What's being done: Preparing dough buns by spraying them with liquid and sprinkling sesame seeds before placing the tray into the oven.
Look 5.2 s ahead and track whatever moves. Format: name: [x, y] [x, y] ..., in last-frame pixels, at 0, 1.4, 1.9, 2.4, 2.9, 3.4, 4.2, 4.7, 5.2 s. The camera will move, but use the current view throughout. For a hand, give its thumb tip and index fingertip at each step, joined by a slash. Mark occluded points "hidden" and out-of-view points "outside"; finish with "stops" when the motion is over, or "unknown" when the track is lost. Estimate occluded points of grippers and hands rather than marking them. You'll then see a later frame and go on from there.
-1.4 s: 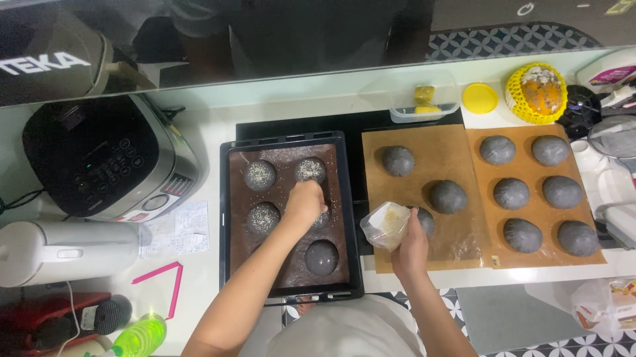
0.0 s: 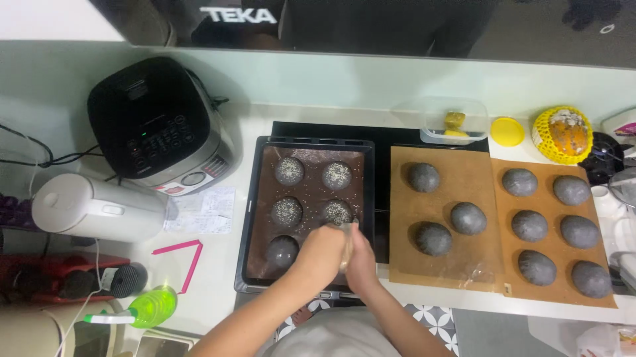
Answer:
plastic bag of sesame seeds: [343, 244] [381, 249] [388, 245] [390, 244] [392, 243] [392, 245] [355, 250] [358, 241] [365, 251]
left hand: [343, 249]/[341, 247] [282, 241]/[280, 243] [284, 258]/[287, 253] [273, 239]/[272, 238] [282, 238]/[281, 233] [290, 253]/[288, 249] [346, 252]/[347, 247] [365, 257]/[364, 255] [367, 252]/[369, 253]
right hand: [356, 226]/[337, 227] [407, 228]/[389, 227] [412, 223]/[392, 223] [414, 223]/[394, 225] [417, 223]/[396, 223] [417, 224]/[397, 225] [370, 224]/[350, 229] [370, 229]/[353, 230] [374, 226]/[359, 235]

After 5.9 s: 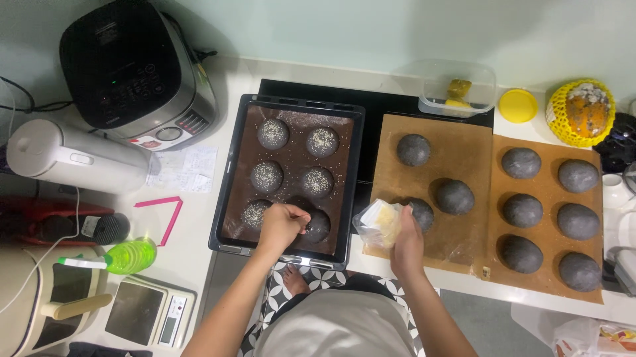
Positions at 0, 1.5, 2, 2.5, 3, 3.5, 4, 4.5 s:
plastic bag of sesame seeds: [379, 223] [380, 221] [381, 222] [380, 222] [381, 221] [380, 221] [358, 224] [332, 228]
left hand: [308, 218]/[307, 217] [305, 228]/[305, 224] [306, 230]/[308, 225] [315, 218]/[317, 214] [296, 230]/[300, 227] [299, 225]/[304, 218] [325, 223]/[328, 215] [322, 244]/[323, 237]
right hand: [411, 208]/[392, 206] [413, 205]/[393, 201] [416, 205]/[396, 202] [413, 204]/[393, 200] [415, 205]/[398, 202] [413, 204]/[394, 201] [390, 204]/[371, 202] [345, 210]/[330, 211]

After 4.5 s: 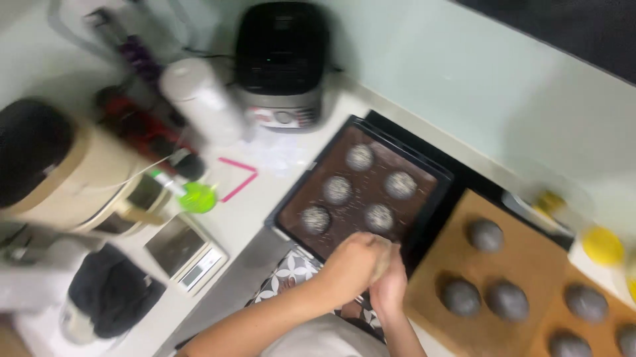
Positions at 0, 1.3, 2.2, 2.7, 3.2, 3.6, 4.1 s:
plastic bag of sesame seeds: [383, 258] [124, 238] stops
black baking tray with six buns: [358, 201] [358, 201] [358, 205] [339, 178] [250, 72] [238, 60] [243, 51]
left hand: [380, 266]/[383, 260] [110, 249]/[109, 234] [284, 200]/[280, 201] [229, 159]/[222, 172] [160, 125]/[195, 131] [194, 110]/[206, 116] [200, 96]/[210, 101]
right hand: [397, 249]/[382, 242] [353, 251]/[348, 252] [406, 241]/[416, 241] [417, 216]/[414, 201] [324, 108]/[321, 93] [306, 78]/[305, 72] [300, 68]/[297, 66]

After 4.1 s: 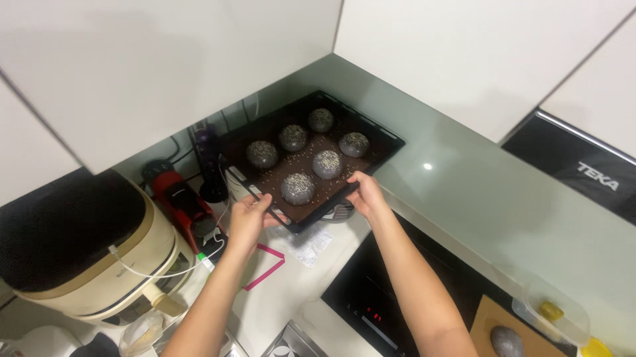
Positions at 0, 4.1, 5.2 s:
left hand: [268, 193]/[272, 197] outside unknown

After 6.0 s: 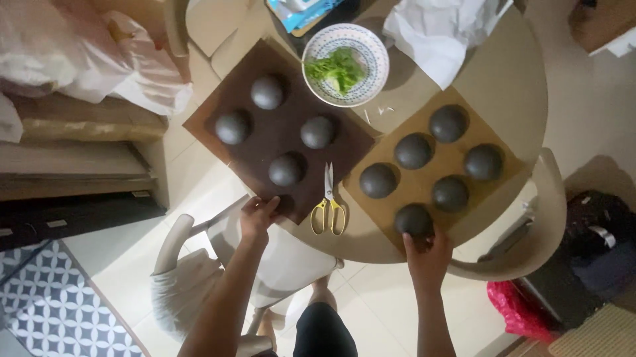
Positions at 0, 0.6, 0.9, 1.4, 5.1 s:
yellow-handled scissors: [329, 202] [329, 202] [329, 202] [314, 241] hidden
left hand: [275, 199]/[271, 200] [284, 199]/[283, 200] [313, 224]/[315, 227] [310, 236]/[304, 236] unknown
right hand: [404, 235]/[430, 225] [405, 238]/[429, 232] [358, 225]/[363, 219] [332, 215]/[334, 211] outside

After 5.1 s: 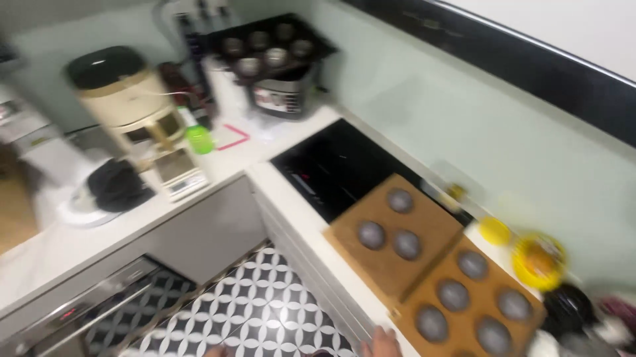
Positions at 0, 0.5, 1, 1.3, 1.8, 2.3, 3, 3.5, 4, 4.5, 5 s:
gray cutlery drawer: [308, 268] [308, 268] [308, 268] [308, 268] [305, 257] [294, 251] [287, 238] [234, 193] stops
metal tongs with black tips: hidden hidden hidden hidden [283, 186] [283, 186] [269, 193] [198, 154] outside outside outside
white stand mixer: [45, 159] [45, 159] [45, 159] [45, 159] [45, 159] [45, 159] [45, 159] [45, 159] [45, 159] outside outside
right hand: [364, 342]/[376, 329] [290, 310]/[288, 305] [313, 276]/[316, 254] [318, 262]/[319, 248] [294, 270]/[293, 259] [279, 282]/[279, 271] [259, 295]/[257, 287] [236, 246]/[228, 246] [158, 280]/[157, 286] outside outside

